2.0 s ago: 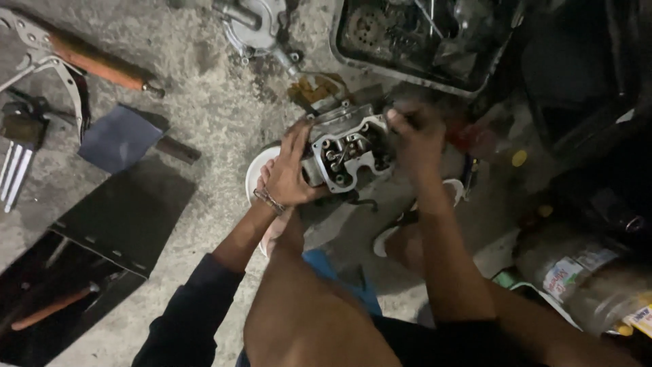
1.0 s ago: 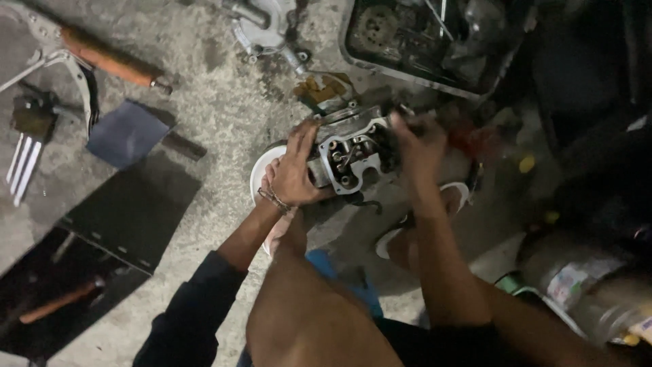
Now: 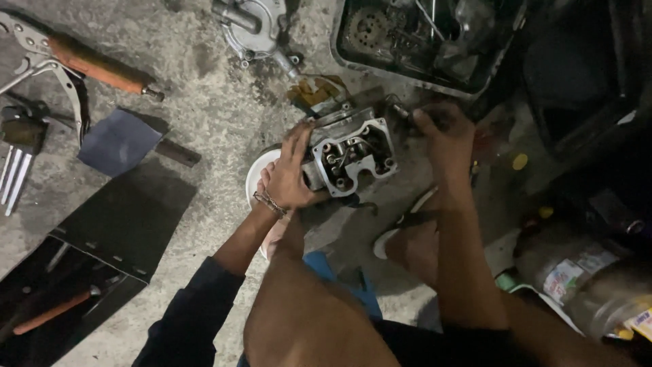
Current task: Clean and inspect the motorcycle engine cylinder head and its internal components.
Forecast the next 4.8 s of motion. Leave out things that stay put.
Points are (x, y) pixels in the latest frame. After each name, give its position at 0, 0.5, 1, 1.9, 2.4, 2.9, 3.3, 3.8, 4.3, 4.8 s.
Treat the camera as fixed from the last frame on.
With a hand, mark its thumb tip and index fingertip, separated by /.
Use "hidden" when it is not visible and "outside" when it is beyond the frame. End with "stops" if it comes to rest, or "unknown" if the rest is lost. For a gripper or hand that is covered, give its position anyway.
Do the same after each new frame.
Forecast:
silver engine cylinder head: (351, 153) (350, 153) (350, 154) (352, 155) (350, 155) (353, 152) (350, 142) (350, 133) (350, 134) (345, 125)
small dark piece of sandpaper: (424, 114) (391, 139) (405, 137) (397, 139) (401, 117) (409, 147) (404, 152) (394, 162) (402, 158) (386, 144)
left hand: (328, 190)/(309, 130) (328, 190)/(310, 131) (332, 190)/(312, 129) (334, 191)/(314, 130) (334, 192)/(312, 129) (329, 184)/(322, 117) (321, 177)/(325, 93) (303, 163)/(322, 79) (346, 121)/(330, 88) (339, 112)/(323, 82)
right hand: (416, 108)/(427, 106) (391, 131)/(392, 137) (403, 137)/(407, 131) (397, 139)/(400, 139) (403, 117)/(409, 111) (416, 161)/(412, 158) (403, 169)/(397, 163) (399, 158)/(393, 149) (404, 163)/(405, 155) (384, 141)/(384, 139)

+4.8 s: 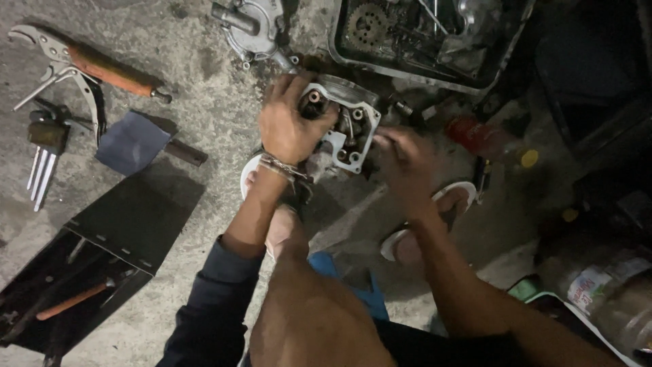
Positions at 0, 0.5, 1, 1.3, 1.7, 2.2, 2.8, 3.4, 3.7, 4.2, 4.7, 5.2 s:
silver engine cylinder head: (339, 122) (327, 120) stops
small dark piece of sandpaper: (379, 141) (362, 142) (352, 154) (348, 157) (349, 155) (351, 166) (375, 136) (362, 149) (351, 151) (355, 158) (359, 160) (389, 141)
left hand: (333, 110)/(316, 80) (314, 102)/(304, 76) (314, 102)/(301, 73) (312, 102)/(299, 74) (312, 99)/(300, 74) (318, 101)/(300, 74) (312, 101)/(300, 73) (314, 97)/(300, 73) (315, 99)/(302, 75) (315, 98)/(302, 75) (321, 101)/(303, 74) (314, 103)/(300, 76)
right hand: (376, 138)/(377, 135) (361, 146)/(363, 132) (361, 166)/(350, 152) (360, 167)/(345, 155) (358, 168)/(347, 154) (358, 182)/(346, 166) (372, 138)/(370, 131) (365, 153)/(356, 147) (344, 151)/(346, 146) (348, 153)/(352, 153) (354, 158)/(356, 163) (383, 139)/(382, 143)

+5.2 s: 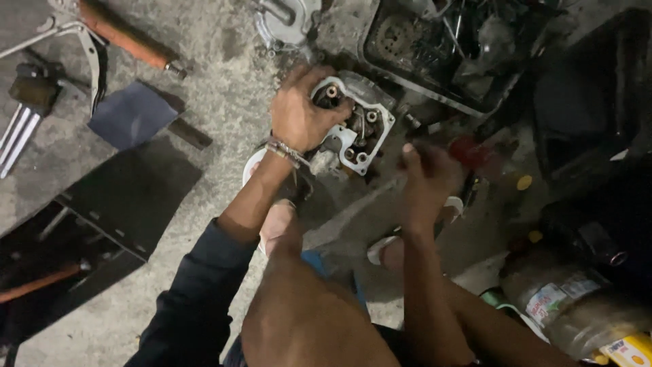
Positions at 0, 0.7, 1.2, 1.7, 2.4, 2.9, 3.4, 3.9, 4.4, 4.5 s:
silver engine cylinder head: (350, 120) (355, 120) (355, 121) (357, 120) (357, 122) (358, 123) (359, 124) stops
small dark piece of sandpaper: (414, 150) (383, 165) (388, 153) (383, 170) (384, 169) (372, 171) (378, 173) (371, 172) (428, 175) (409, 176)
left hand: (343, 102)/(333, 74) (352, 101)/(339, 74) (354, 108)/(337, 76) (356, 107)/(340, 77) (359, 107)/(340, 79) (359, 107)/(343, 79) (361, 110)/(346, 82) (359, 109)/(343, 81) (360, 110)/(347, 82) (364, 113)/(347, 85)
right hand: (410, 147)/(405, 150) (379, 157)/(375, 164) (382, 146)/(389, 147) (379, 166)/(384, 168) (386, 175)/(380, 166) (380, 177)/(368, 167) (377, 175)/(372, 168) (369, 169)/(373, 163) (422, 169)/(428, 169) (403, 170)/(406, 172)

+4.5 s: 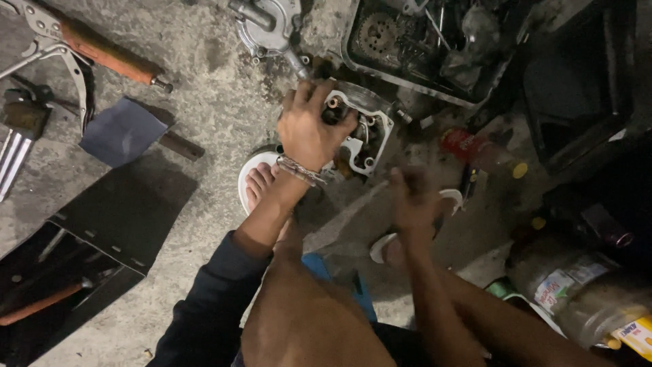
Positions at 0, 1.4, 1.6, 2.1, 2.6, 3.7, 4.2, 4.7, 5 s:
small dark piece of sandpaper: (402, 174) (374, 172) (376, 172) (384, 175) (367, 168) (372, 159) (370, 157) (367, 159) (417, 149)
right hand: (396, 168)/(399, 170) (368, 173)/(373, 174) (371, 176)/(372, 173) (383, 173)/(380, 168) (369, 170)/(366, 160) (381, 170)/(371, 154) (385, 170)/(368, 162) (381, 166)/(365, 159) (421, 151)/(419, 146)

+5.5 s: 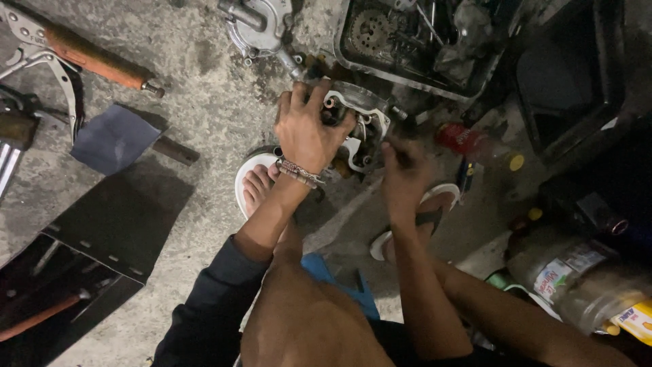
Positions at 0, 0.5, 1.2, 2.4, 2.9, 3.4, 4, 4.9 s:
small dark piece of sandpaper: (392, 149) (394, 132) (398, 128) (398, 132) (423, 122) (404, 123) (398, 121) (401, 117)
right hand: (385, 140)/(387, 143) (388, 122)/(395, 129) (398, 120)/(395, 128) (392, 128)/(395, 130) (416, 115)/(421, 107) (396, 121)/(407, 111) (386, 115)/(392, 119) (393, 109)/(406, 107)

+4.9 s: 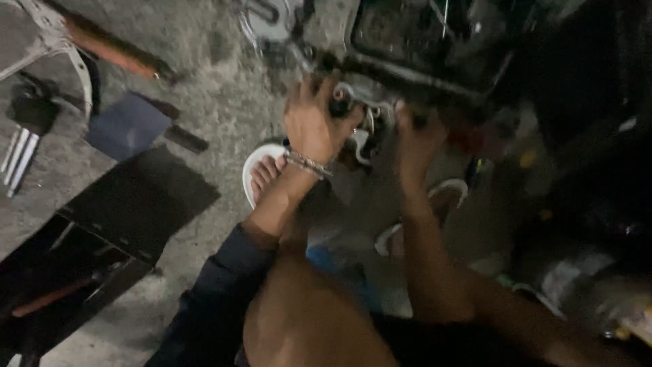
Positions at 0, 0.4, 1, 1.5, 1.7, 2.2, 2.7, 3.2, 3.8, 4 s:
small dark piece of sandpaper: (409, 110) (403, 108) (402, 108) (403, 107) (410, 111) (403, 110) (413, 109) (394, 126) (395, 123) (396, 116)
right hand: (399, 103)/(413, 100) (396, 108)/(401, 101) (391, 103)/(402, 102) (397, 102)/(403, 98) (402, 109)/(411, 104) (389, 108)/(399, 101) (406, 106)/(414, 101) (396, 129)/(396, 123) (398, 130)/(393, 121) (401, 126)/(395, 117)

